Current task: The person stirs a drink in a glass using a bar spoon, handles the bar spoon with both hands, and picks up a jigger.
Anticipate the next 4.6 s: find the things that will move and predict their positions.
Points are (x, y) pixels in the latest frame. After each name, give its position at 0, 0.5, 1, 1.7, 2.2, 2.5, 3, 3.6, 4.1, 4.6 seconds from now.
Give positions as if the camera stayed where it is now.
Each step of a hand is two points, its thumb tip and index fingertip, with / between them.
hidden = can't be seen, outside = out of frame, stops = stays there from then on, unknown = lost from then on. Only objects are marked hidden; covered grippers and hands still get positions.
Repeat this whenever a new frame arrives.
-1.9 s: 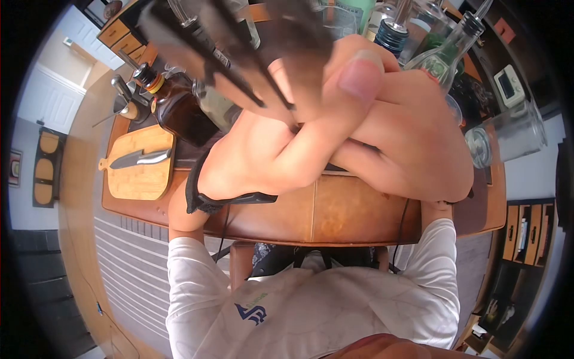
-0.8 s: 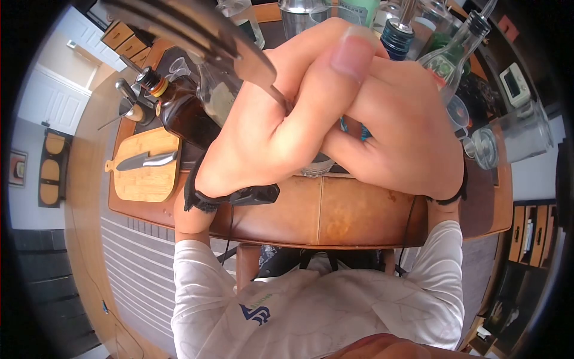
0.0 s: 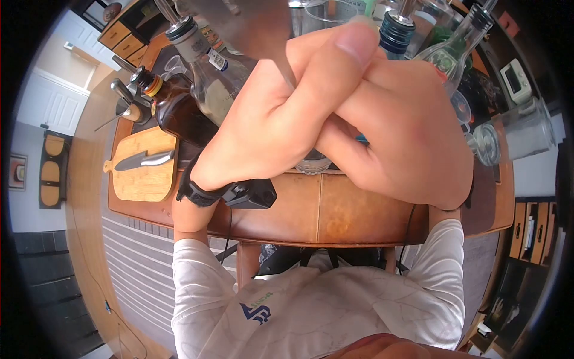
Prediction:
metal bar spoon with fork end: (291, 85) (293, 66) (306, 56) (304, 39) (312, 27) (318, 51) (341, 80) (338, 71) (329, 69) (338, 74)
left hand: (355, 30)/(373, 68) (282, 25)/(312, 45) (351, 18)/(362, 74) (329, 20)/(351, 59) (316, 29)/(291, 64) (335, 60)/(294, 85) (348, 102)/(310, 110) (338, 88)/(311, 94) (334, 80)/(308, 85) (344, 89)/(319, 92)
right hand: (319, 114)/(304, 96) (314, 112)/(309, 97) (314, 104)/(310, 78) (307, 96)/(305, 79) (356, 118)/(348, 108) (338, 155)/(333, 154) (336, 149)/(329, 134) (322, 173)/(319, 159) (315, 174)/(326, 102) (312, 174)/(322, 107)

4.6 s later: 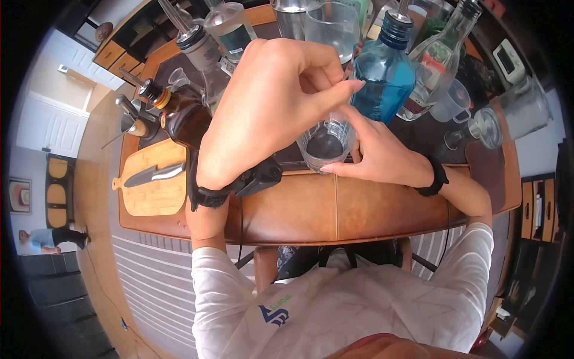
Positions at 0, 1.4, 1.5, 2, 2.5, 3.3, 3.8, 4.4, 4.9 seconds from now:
metal bar spoon with fork end: (348, 74) (320, 69) (317, 61) (332, 66) (340, 61) (326, 62) (319, 61) (327, 56) (324, 54)
left hand: (355, 87)/(332, 91) (323, 90)/(305, 105) (322, 79)/(306, 93) (339, 84)/(324, 110) (346, 84)/(327, 101) (339, 77)/(321, 101) (331, 77)/(314, 98) (336, 71)/(319, 93) (333, 70)/(315, 91)

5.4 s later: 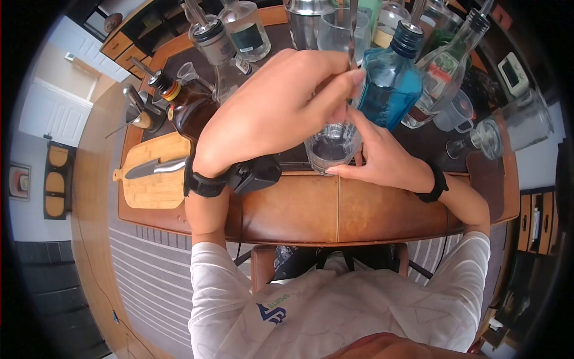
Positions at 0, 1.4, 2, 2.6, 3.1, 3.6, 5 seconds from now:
metal bar spoon with fork end: (352, 65) (359, 78) (359, 77) (358, 78) (356, 76) (353, 73) (364, 68)
left hand: (352, 73)/(337, 89) (364, 96)/(344, 119) (365, 91)/(346, 110) (366, 96)/(343, 115) (363, 96)/(343, 112) (361, 96)/(341, 114) (376, 76)/(355, 103)

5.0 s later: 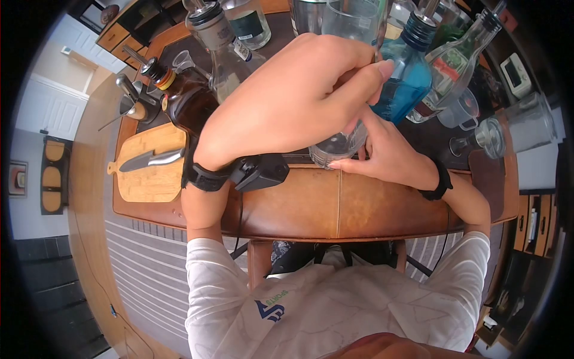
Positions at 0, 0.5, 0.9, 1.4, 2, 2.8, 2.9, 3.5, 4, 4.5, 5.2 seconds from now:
metal bar spoon with fork end: (377, 57) (374, 52) (365, 43) (367, 45) (372, 56) (369, 48) (372, 57) (367, 49) (358, 39) (361, 43) (370, 49)
left hand: (391, 67)/(365, 95) (389, 61)/(362, 87) (378, 52)/(354, 73) (377, 55)/(353, 78) (389, 65)/(362, 93) (376, 58)/(351, 81) (383, 64)/(360, 92) (377, 68)/(349, 87) (366, 51)/(340, 69) (373, 58)/(346, 77) (375, 61)/(350, 79)

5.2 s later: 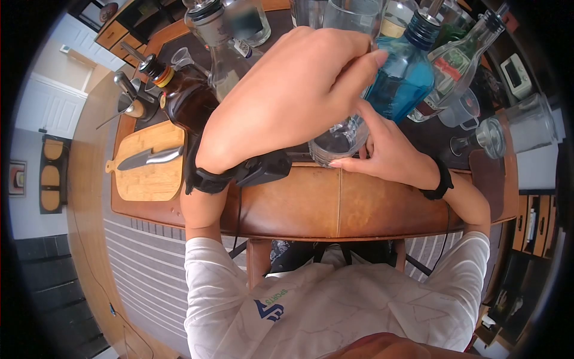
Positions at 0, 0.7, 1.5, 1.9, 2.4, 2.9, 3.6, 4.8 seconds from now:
metal bar spoon with fork end: (373, 47) (373, 53) (345, 34) (368, 50) (373, 53) (370, 51) (363, 42) (372, 48)
left hand: (378, 58)/(353, 77) (384, 66)/(355, 88) (363, 49)/(340, 69) (384, 64)/(357, 94) (383, 64)/(355, 89) (382, 66)/(352, 87) (370, 55)/(343, 72) (382, 64)/(351, 78)

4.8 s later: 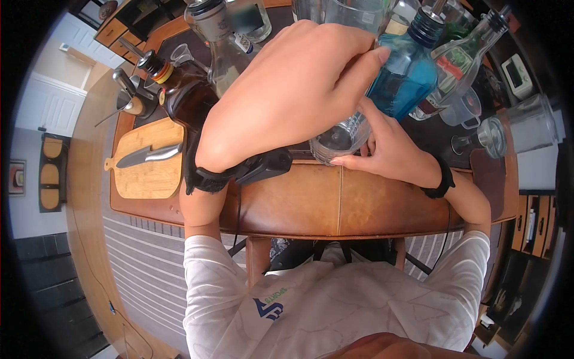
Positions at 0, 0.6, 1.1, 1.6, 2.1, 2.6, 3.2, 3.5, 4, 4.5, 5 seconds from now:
metal bar spoon with fork end: (376, 44) (382, 49) (378, 62) (361, 52) (353, 56) (346, 45) (349, 47) (354, 48) (370, 50) (372, 61) (367, 50)
left hand: (385, 60)/(354, 75) (379, 68)/(356, 73) (387, 83)/(343, 90) (385, 67)/(334, 76) (377, 64)/(341, 73) (371, 55)/(341, 66) (366, 57)/(330, 63) (374, 50)/(340, 62) (377, 62)/(346, 74) (390, 71)/(360, 79) (385, 58)/(356, 79)

